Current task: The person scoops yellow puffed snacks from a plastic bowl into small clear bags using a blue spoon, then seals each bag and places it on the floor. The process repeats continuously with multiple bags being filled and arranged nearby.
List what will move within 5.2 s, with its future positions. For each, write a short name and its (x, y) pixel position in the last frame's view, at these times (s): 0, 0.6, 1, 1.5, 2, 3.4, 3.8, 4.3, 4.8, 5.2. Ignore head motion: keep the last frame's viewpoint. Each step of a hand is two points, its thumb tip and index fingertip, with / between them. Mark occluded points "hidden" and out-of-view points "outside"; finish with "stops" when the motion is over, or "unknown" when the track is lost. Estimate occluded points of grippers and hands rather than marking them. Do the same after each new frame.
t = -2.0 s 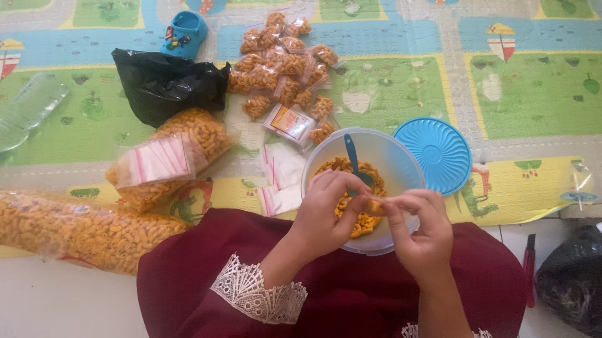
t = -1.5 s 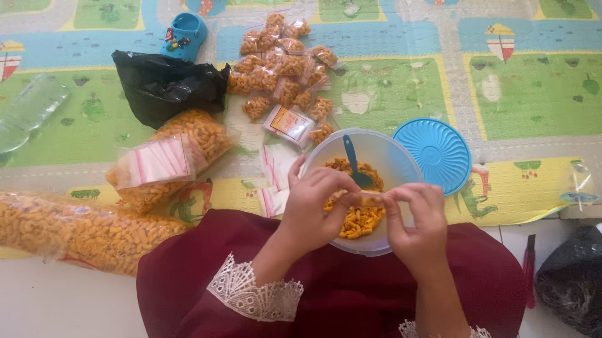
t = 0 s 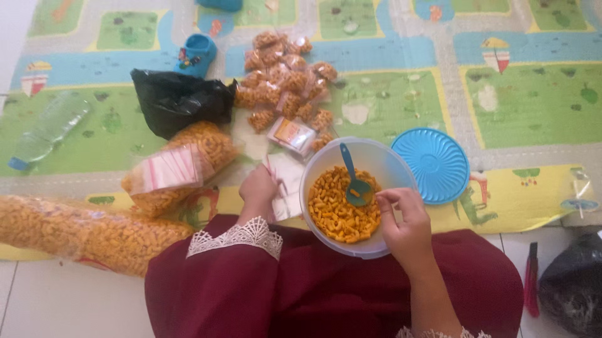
small clear zip bag: (279, 177) (317, 163) (340, 201) (346, 197) (352, 191) (346, 199) (342, 192) (354, 216) (320, 188) (319, 187)
left hand: (282, 181)/(269, 178) (308, 175)/(313, 170) (354, 218)/(345, 214) (358, 219)/(352, 212) (358, 217)/(351, 214) (337, 198)/(340, 195) (315, 180)/(316, 168) (355, 219)/(357, 197) (337, 207)/(316, 167) (298, 171)/(304, 156)
right hand: (380, 199)/(382, 195) (374, 208)/(378, 203) (357, 222)/(360, 213) (362, 221)/(359, 215) (358, 219)/(364, 220) (375, 220)/(363, 199) (363, 219)/(370, 193) (357, 224)/(355, 209) (346, 164)/(362, 160) (343, 191)/(346, 186)

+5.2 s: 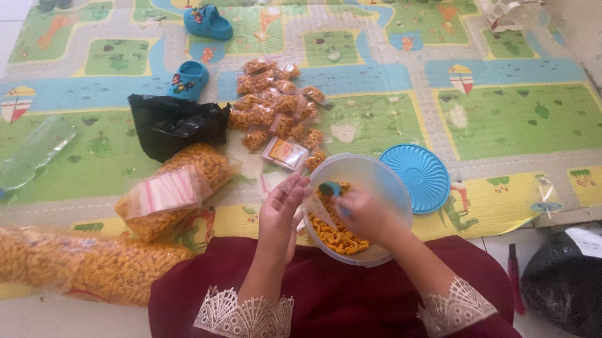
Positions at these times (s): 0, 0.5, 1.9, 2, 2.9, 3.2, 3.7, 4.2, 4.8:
blue plastic spoon: (337, 200) (372, 233) (387, 219) (396, 207) (374, 241) (402, 229) (437, 214) (395, 221) (412, 205)
small clear zip bag: (315, 205) (317, 204) (346, 208) (344, 208) (317, 210) (322, 203) (358, 206) stops
left hand: (297, 191)/(298, 177) (327, 205)/(308, 177) (361, 218)/(336, 189) (358, 219)/(337, 189) (326, 199)/(310, 183) (350, 210)/(325, 178) (382, 216)/(361, 198) (375, 212)/(354, 200) (384, 213)/(368, 195)
right hand: (335, 208)/(337, 203) (384, 230)/(375, 230) (385, 247)/(387, 235) (394, 231)/(395, 215) (383, 244)/(376, 240) (415, 233)/(406, 227) (464, 228)/(449, 218) (392, 252)/(393, 236) (417, 238)/(417, 224)

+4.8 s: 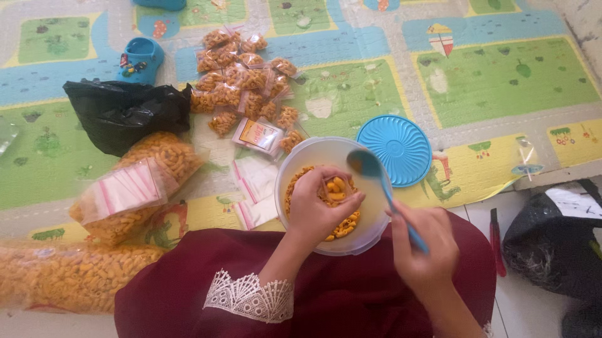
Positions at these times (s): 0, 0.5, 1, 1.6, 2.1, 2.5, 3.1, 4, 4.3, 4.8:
blue plastic spoon: (387, 192) (331, 181) stops
small clear zip bag: (336, 190) (332, 211) (334, 177) (345, 196) (340, 197) (343, 200) (334, 219) (336, 206) (333, 208) (334, 212)
left hand: (361, 197)/(344, 178) (353, 225)/(336, 198) (320, 211)/(279, 151) (327, 200)/(327, 198) (343, 225)/(329, 193) (340, 229)/(311, 174) (335, 212)/(333, 203) (320, 199)/(321, 197) (323, 201)/(321, 199) (326, 204)/(324, 202)
right hand: (397, 220)/(397, 205) (344, 228)/(343, 215) (343, 181)/(344, 175) (364, 189)/(367, 187) (363, 197)/(366, 191) (361, 201)/(362, 198) (344, 204)/(343, 198) (352, 199)/(355, 194) (347, 207)/(349, 197) (347, 206)/(350, 202)

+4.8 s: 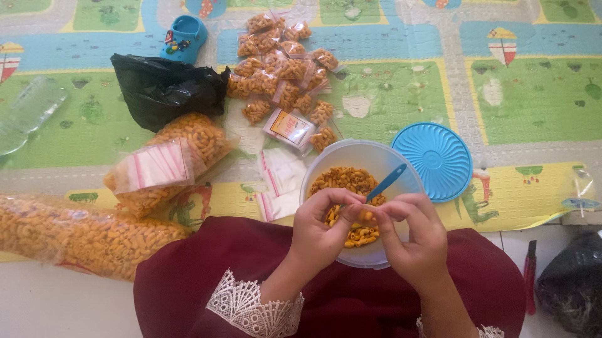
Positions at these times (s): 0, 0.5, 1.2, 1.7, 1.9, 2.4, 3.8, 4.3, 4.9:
small clear zip bag: (364, 215) (363, 219) (322, 183) (295, 72) (275, 94) stops
small clear zip bag: hidden hidden hidden hidden hidden hidden (350, 185) (370, 200) (365, 194)
left hand: (358, 206)/(355, 203) (362, 211)/(361, 207) (296, 173)/(301, 173) (268, 72)/(272, 64) (257, 114)/(246, 108) (265, 159)/(256, 164) (367, 220)/(360, 211) (366, 209)/(356, 210) (376, 224)/(366, 227)
right hand: (379, 211)/(384, 208) (368, 214)/(374, 208) (420, 192)/(425, 193) (379, 204)/(383, 199) (381, 204)/(383, 198) (378, 203)/(382, 200) (373, 218)/(371, 210) (369, 216)/(372, 216) (377, 214)/(376, 189)

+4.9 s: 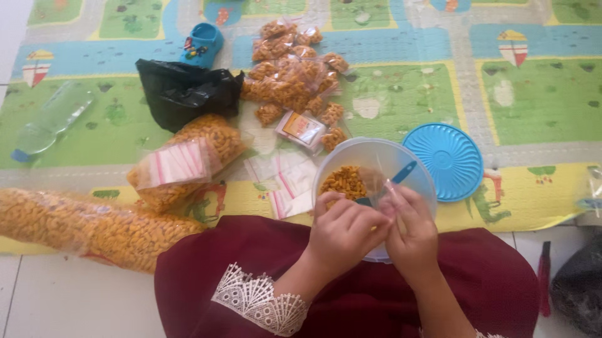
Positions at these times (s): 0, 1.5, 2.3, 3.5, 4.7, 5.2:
blue plastic spoon: (391, 183) (391, 183) (377, 187) (445, 213) (414, 206) (351, 206)
small clear zip bag: (378, 191) (379, 223) (320, 201) (356, 199) (360, 201) (315, 197)
left hand: (389, 220)/(379, 222) (380, 235)/(388, 196) (293, 165)/(321, 156) (382, 214)/(356, 181) (377, 209)/(359, 177) (292, 162)/(325, 172)
right hand: (390, 211)/(389, 186) (373, 228)/(374, 208) (371, 167)/(380, 168) (472, 219)/(463, 211) (410, 231)/(413, 214) (357, 225)/(350, 215)

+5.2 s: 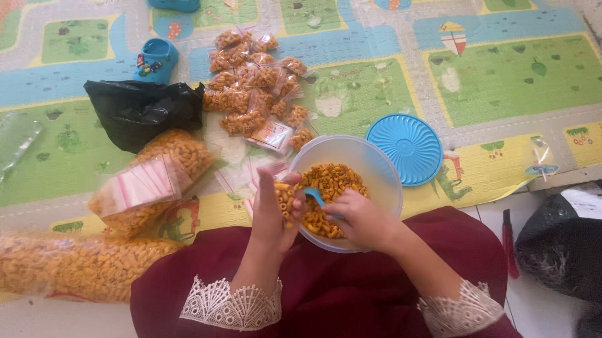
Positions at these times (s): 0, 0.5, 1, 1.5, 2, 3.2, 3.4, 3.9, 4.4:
blue plastic spoon: (323, 204) (368, 220) (420, 196) (383, 209) (399, 197) (327, 163) stops
small clear zip bag: (287, 200) (299, 189) (327, 191) (345, 186) (336, 190) (345, 201) (353, 192) (360, 187) (359, 191)
left hand: (260, 169)/(293, 174) (333, 194)/(305, 166) (353, 201)/(328, 177) (364, 195)/(338, 180) (364, 192)/(343, 173) (359, 206)/(346, 176) (352, 217)/(331, 157) (332, 182)/(342, 187) (361, 214)/(344, 168)
right hand: (331, 221)/(323, 213) (388, 218)/(376, 214) (451, 202)/(444, 193) (392, 238)/(390, 224) (406, 224)/(408, 219) (349, 212)/(351, 202) (372, 200)/(374, 194) (388, 177)/(390, 177) (387, 186)/(388, 182)

